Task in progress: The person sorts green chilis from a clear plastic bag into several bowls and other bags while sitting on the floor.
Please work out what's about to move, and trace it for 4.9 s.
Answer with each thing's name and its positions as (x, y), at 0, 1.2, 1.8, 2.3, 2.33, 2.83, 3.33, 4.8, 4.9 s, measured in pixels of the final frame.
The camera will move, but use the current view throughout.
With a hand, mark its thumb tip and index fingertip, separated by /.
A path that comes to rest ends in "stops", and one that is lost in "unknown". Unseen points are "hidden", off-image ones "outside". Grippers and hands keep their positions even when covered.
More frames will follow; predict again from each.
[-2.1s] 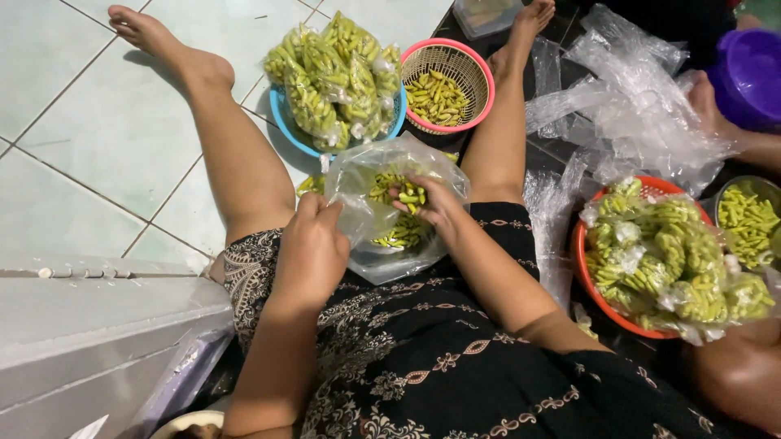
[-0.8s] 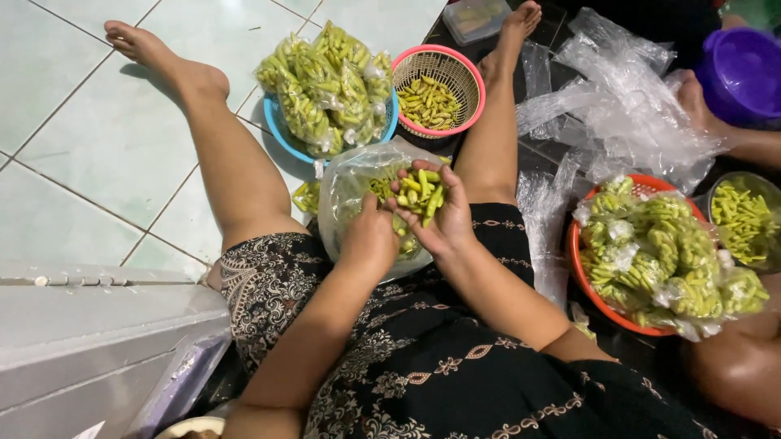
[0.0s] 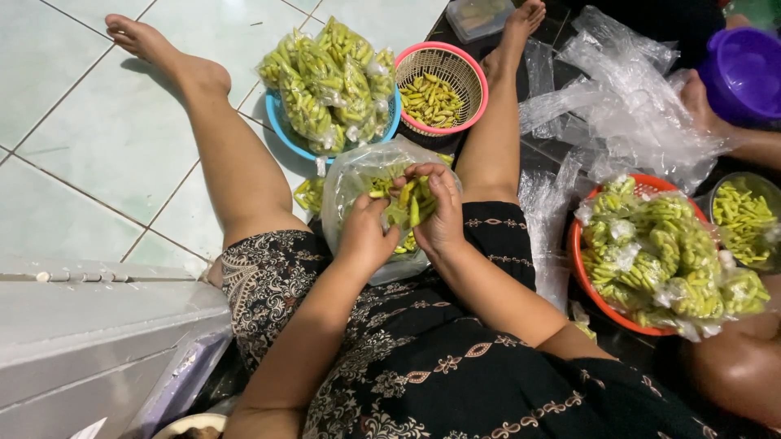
small clear plastic bag: (398, 219) (402, 220) (405, 218) (405, 213) (404, 211) (404, 211) (395, 210) (398, 199) (393, 213)
left hand: (396, 230)/(388, 204) (398, 232)/(389, 201) (400, 231)/(395, 203) (399, 224)/(395, 199) (399, 223)/(396, 199) (399, 220)/(399, 195) (383, 219)/(384, 192) (381, 217)/(384, 189) (382, 224)/(385, 195)
right hand: (434, 175)/(423, 171) (432, 177)/(424, 172) (429, 179)/(422, 180) (424, 188)/(412, 181) (424, 186)/(411, 178) (408, 168)/(384, 152) (397, 191)/(394, 182) (440, 100)/(346, 72) (427, 130)/(343, 102)

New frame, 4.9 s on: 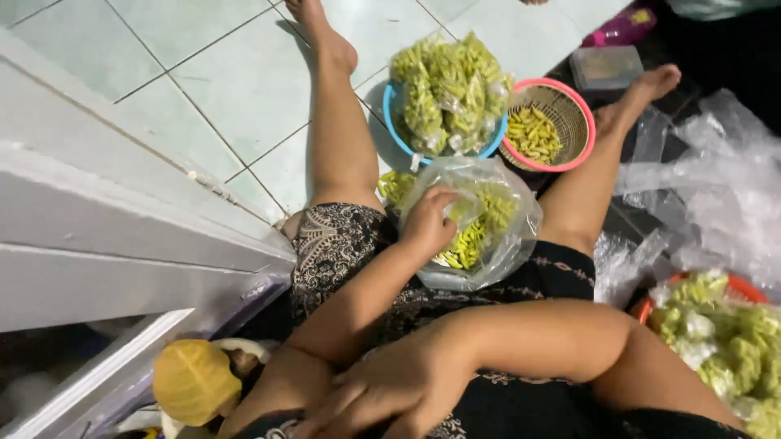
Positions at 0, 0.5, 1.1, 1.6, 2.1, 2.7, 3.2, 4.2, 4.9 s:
small clear plastic bag: (461, 213) (463, 204) (452, 206) (429, 200) (427, 202) stops
left hand: (448, 221)/(459, 195) (448, 216)/(457, 193) (437, 216)/(444, 189) (412, 206)/(420, 176) (408, 212)/(416, 182) (405, 210)/(414, 180) (408, 213)/(417, 184) (404, 212)/(413, 183) (408, 217)/(418, 187)
right hand: (574, 133)/(484, 90) (526, 100)/(472, 80) (470, 187)/(466, 206) (443, 225)/(448, 184) (433, 229)/(436, 188) (449, 208)/(451, 197) (437, 221)/(436, 204) (441, 203)/(448, 192) (482, 212)/(485, 204)

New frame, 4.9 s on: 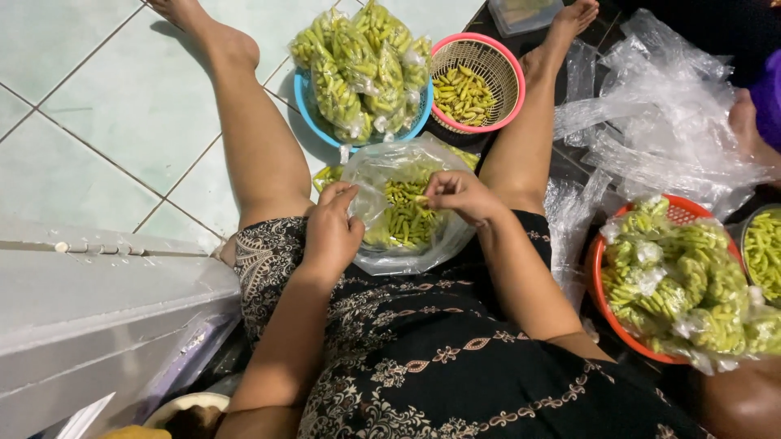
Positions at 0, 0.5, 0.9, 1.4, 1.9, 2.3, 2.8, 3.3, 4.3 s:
small clear plastic bag: (369, 207) (374, 211) (371, 210) (371, 209) (373, 213) (375, 211) (378, 212) (388, 212) (415, 216)
handful of green chilis: hidden hidden hidden hidden hidden hidden (423, 206) (429, 204) (446, 188)
left hand: (351, 221)/(356, 190) (356, 223)/(360, 192) (352, 222)/(357, 191) (352, 221)/(358, 191) (356, 223)/(361, 192) (359, 225)/(364, 194) (362, 223)/(366, 192) (372, 223)/(376, 193) (410, 227)/(411, 196)
right hand: (427, 202)/(429, 193) (397, 218)/(398, 207) (391, 230)/(399, 193) (406, 242)/(399, 201) (402, 244)/(399, 210) (403, 237)/(401, 208) (417, 196)/(417, 185) (449, 173)/(425, 179) (456, 172)/(451, 168)

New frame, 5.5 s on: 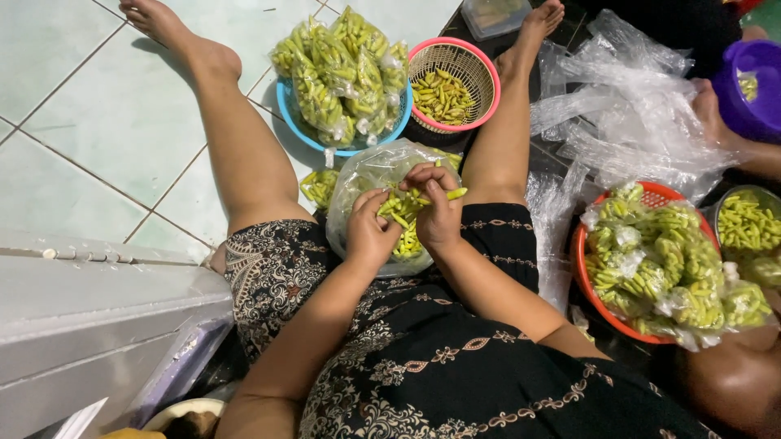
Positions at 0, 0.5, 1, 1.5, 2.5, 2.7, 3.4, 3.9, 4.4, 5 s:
small clear plastic bag: (395, 217) (390, 215) (392, 215) (389, 218) (375, 223) (372, 222) (373, 229) (374, 231) (373, 229) (386, 229)
handful of green chilis: (409, 202) (390, 200) (397, 200) hidden hidden hidden hidden hidden hidden hidden
left hand: (395, 226)/(390, 196) (385, 221)/(380, 188) (389, 220)/(383, 195) (377, 209)/(379, 193) (358, 215)/(363, 195) (358, 218)/(362, 197) (364, 228)/(371, 205) (362, 229)/(372, 214) (361, 225)/(375, 205) (378, 211)/(390, 194)
right hand: (431, 176)/(422, 179) (395, 200)/(398, 189) (405, 197)/(411, 187) (397, 212)/(384, 201) (416, 192)/(414, 188) (406, 215)/(405, 202) (385, 235)/(384, 204) (387, 231)/(388, 203) (392, 210)/(401, 196) (422, 189)/(405, 186)

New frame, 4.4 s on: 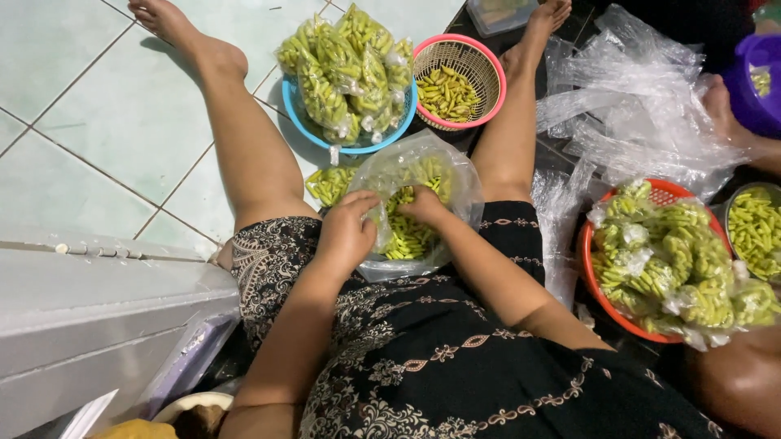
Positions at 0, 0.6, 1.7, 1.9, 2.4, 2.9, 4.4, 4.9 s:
small clear plastic bag: (379, 227) (392, 227) (412, 215) (413, 215) (413, 213) (410, 216) (382, 216) (393, 226)
handful of green chilis: (404, 199) (417, 206) (421, 205) (422, 206) (421, 204) hidden hidden hidden
left hand: (367, 223)/(381, 203) (384, 209)/(395, 192) (398, 212)/(399, 188) (403, 211)/(400, 187) (407, 204)/(398, 184) (403, 198)/(396, 185) (351, 184)/(361, 163) (382, 192)/(398, 175)
right hand: (398, 208)/(406, 194) (427, 187)/(411, 184) (435, 191)/(418, 178) (441, 190)/(417, 177) (456, 185)/(421, 173) (441, 196)/(410, 189) (422, 198)/(422, 194) (373, 241)/(371, 201)

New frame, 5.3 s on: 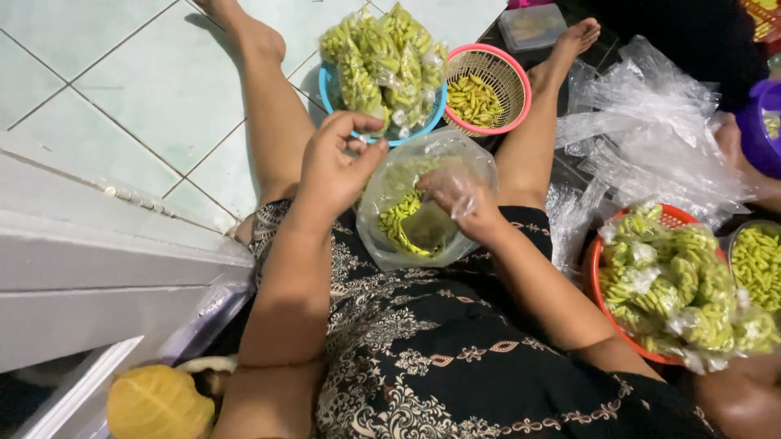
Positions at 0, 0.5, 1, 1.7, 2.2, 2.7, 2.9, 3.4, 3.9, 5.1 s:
small clear plastic bag: (439, 213) (441, 208) (439, 221) (437, 243) (447, 230) (407, 210) (401, 232) (425, 244) (425, 251) (443, 263)
left hand: (387, 150)/(383, 130) (442, 236)/(444, 181) (240, 14)/(246, 33) (337, 235)/(337, 217) (451, 186)/(443, 189) (401, 184)/(390, 184) (407, 197)/(398, 195) (413, 224)/(410, 225) (414, 239)/(409, 236) (442, 262)/(447, 250)
right hand: (434, 193)/(428, 191) (437, 194)/(418, 185) (425, 298)/(404, 275) (471, 252)/(480, 242) (414, 192)/(405, 198) (387, 219)/(381, 232) (406, 223)/(403, 230) (450, 226)/(451, 216) (451, 227)/(449, 221) (453, 248)/(449, 244)

